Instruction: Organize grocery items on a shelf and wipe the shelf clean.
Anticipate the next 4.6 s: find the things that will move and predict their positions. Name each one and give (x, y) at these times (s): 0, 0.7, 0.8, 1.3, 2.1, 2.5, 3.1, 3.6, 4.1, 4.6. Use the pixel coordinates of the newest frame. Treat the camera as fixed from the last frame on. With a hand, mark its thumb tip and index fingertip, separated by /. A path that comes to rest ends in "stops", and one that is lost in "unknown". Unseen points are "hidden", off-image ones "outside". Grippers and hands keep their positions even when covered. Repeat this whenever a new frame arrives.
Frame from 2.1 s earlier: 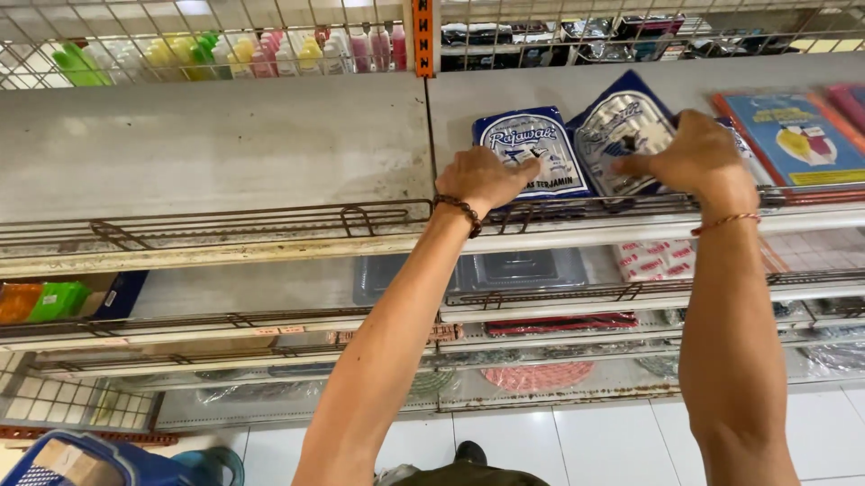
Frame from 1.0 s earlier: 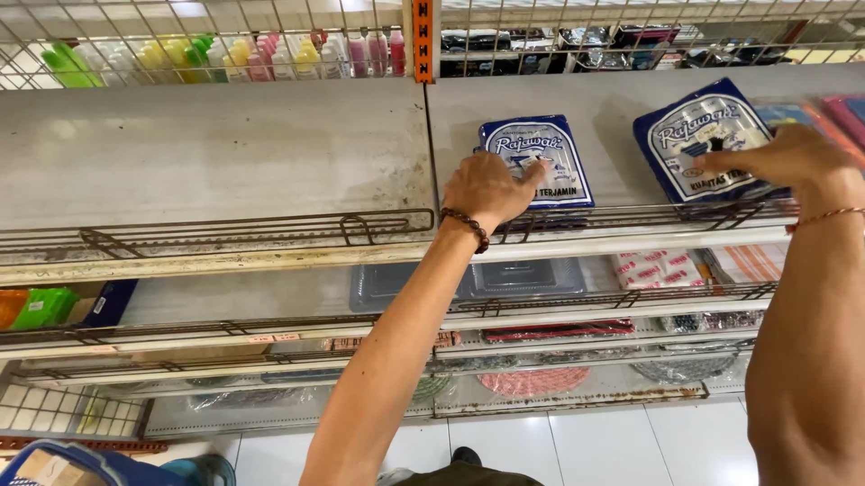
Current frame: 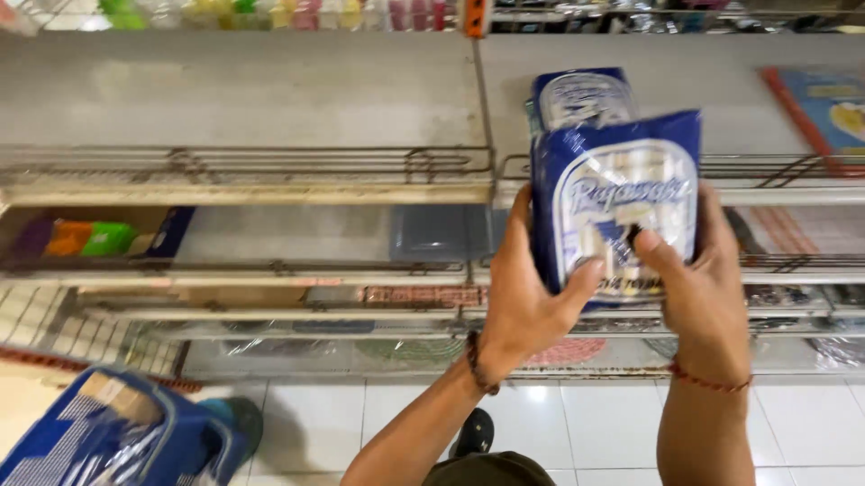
stack of blue Rajawali packets: (619, 209) (280, 454) (276, 462) (236, 423) (50, 438) (64, 423) (100, 420) (73, 411) (89, 419) (89, 419)
left hand: (600, 262)/(544, 177) (259, 481)/(245, 453) (250, 485)/(235, 460) (218, 437)/(209, 431) (46, 438)/(45, 450) (48, 420)/(65, 442) (99, 411)/(104, 440) (74, 398)/(50, 419) (142, 289)/(144, 273) (347, 215)/(358, 194)
right hand: (634, 236)/(667, 174) (281, 457)/(312, 408) (273, 463)/(303, 415) (234, 418)/(247, 389) (149, 375)/(150, 368) (158, 393)/(167, 384) (162, 414)/(178, 398) (180, 397)/(196, 376) (264, 329)/(277, 307) (485, 242)/(500, 219)

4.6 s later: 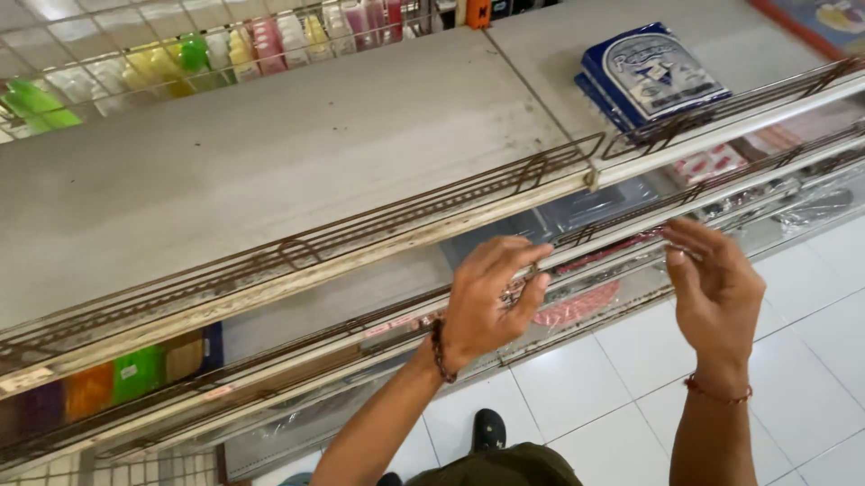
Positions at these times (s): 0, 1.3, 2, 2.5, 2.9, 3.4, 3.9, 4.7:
stack of blue Rajawali packets: (651, 81) (687, 7) (526, 338) outside outside outside outside outside
left hand: (546, 277)/(547, 251) (688, 52)/(612, 17) (529, 406)/(443, 346) outside outside outside outside outside
right hand: (672, 254)/(680, 226) outside/(754, 1) (565, 356)/(564, 295) (331, 474)/(322, 440) outside outside outside outside

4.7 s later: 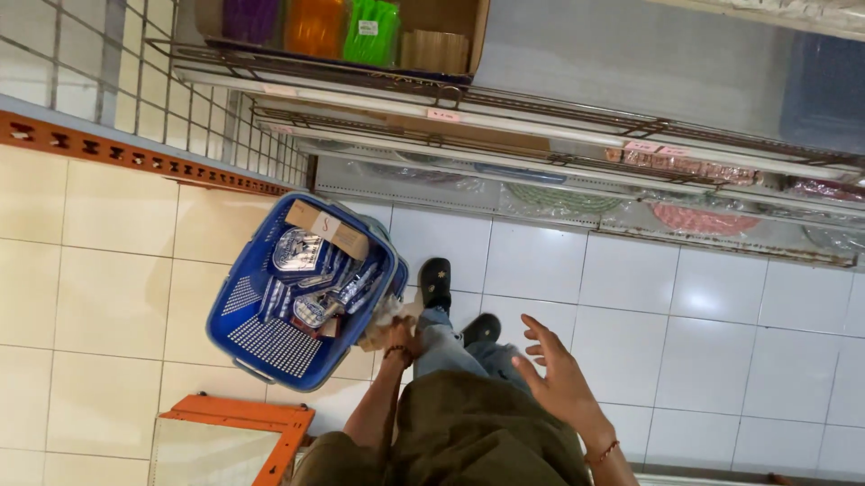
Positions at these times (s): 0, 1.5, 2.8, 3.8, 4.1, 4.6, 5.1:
orange and white checked cloth: (388, 324) (425, 311) (570, 301) outside outside outside outside
left hand: (421, 327)/(414, 319) (443, 337)/(428, 335) (605, 312)/(643, 280) (849, 292)/(846, 223) (833, 334)/(827, 277) (708, 305)/(702, 262) (724, 323)/(725, 271)
right hand: (514, 356)/(524, 315) (552, 414)/(563, 377) (705, 431)/(668, 377) outside outside outside outside

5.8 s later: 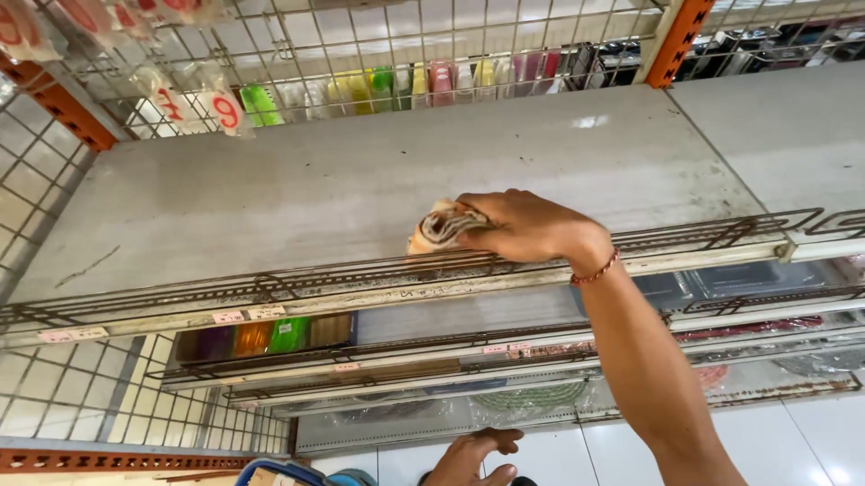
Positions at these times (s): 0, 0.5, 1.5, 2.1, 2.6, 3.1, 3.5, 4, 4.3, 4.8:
orange and white checked cloth: (446, 229) (708, 162) (689, 200) (528, 217) (258, 247) (53, 280) (24, 251) (44, 276) (206, 215) (249, 450)
left hand: (512, 467)/(518, 434) (501, 465)/(507, 439) (544, 479)/(549, 451) outside/(544, 459) outside/(436, 461) outside/(366, 462) outside/(337, 464) (314, 479)/(318, 451) (279, 467)/(288, 438) (259, 477)/(249, 441)
right hand: (462, 244)/(456, 222) (649, 202)/(639, 183) (746, 206)/(742, 204) (546, 225)/(565, 228) (284, 253)/(304, 257) (66, 284)/(110, 278) (25, 262)/(0, 261) (48, 273)/(67, 256) (185, 208)/(192, 207) (198, 424)/(190, 394)

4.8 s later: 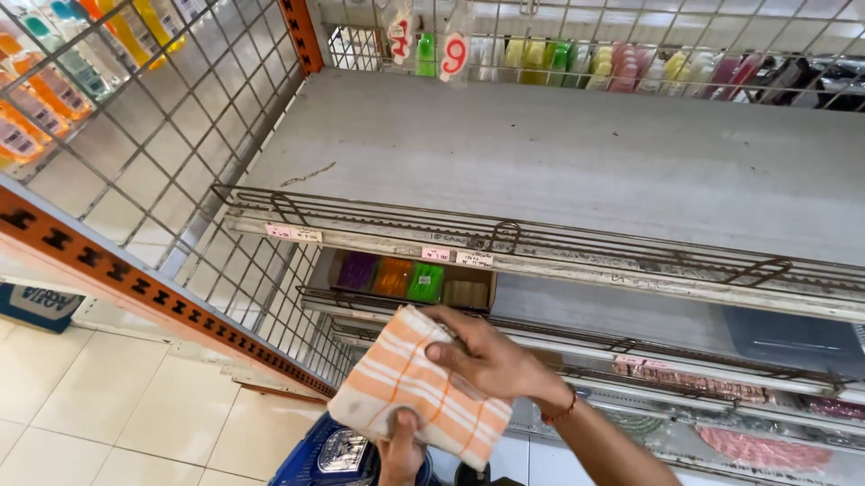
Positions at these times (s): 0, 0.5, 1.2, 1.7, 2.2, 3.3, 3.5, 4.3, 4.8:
orange and white checked cloth: (422, 387) (221, 224) (478, 223) (759, 267) outside outside outside outside outside
left hand: (404, 414)/(389, 378) (264, 226)/(200, 221) (531, 232)/(462, 213) (815, 287)/(751, 268) outside outside outside outside outside
right hand: (430, 349)/(414, 319) (556, 400)/(534, 382) (596, 447)/(578, 430) (714, 476)/(690, 457) outside outside outside outside outside

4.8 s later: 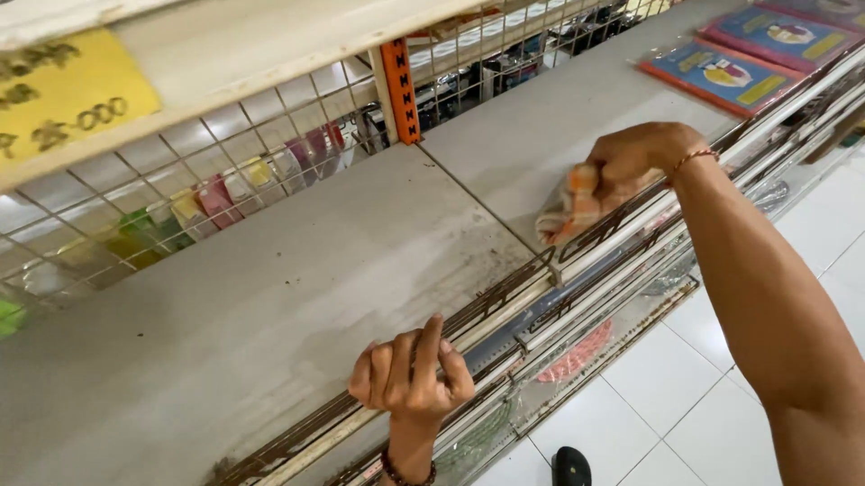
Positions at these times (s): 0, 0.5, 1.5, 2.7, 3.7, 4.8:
orange and white checked cloth: (574, 205) (607, 182) (616, 96) (551, 219) (645, 151) (707, 166)
left hand: (433, 341)/(436, 316) (422, 331)/(423, 316) (394, 351)/(378, 348) (430, 329)/(409, 318) (440, 337)/(416, 321) (308, 412)/(285, 369)
right hand: (618, 198)/(607, 188) (614, 196)/(612, 191) (639, 101)/(646, 100) (576, 196)/(578, 190) (670, 147)/(654, 144) (671, 197)/(682, 181)

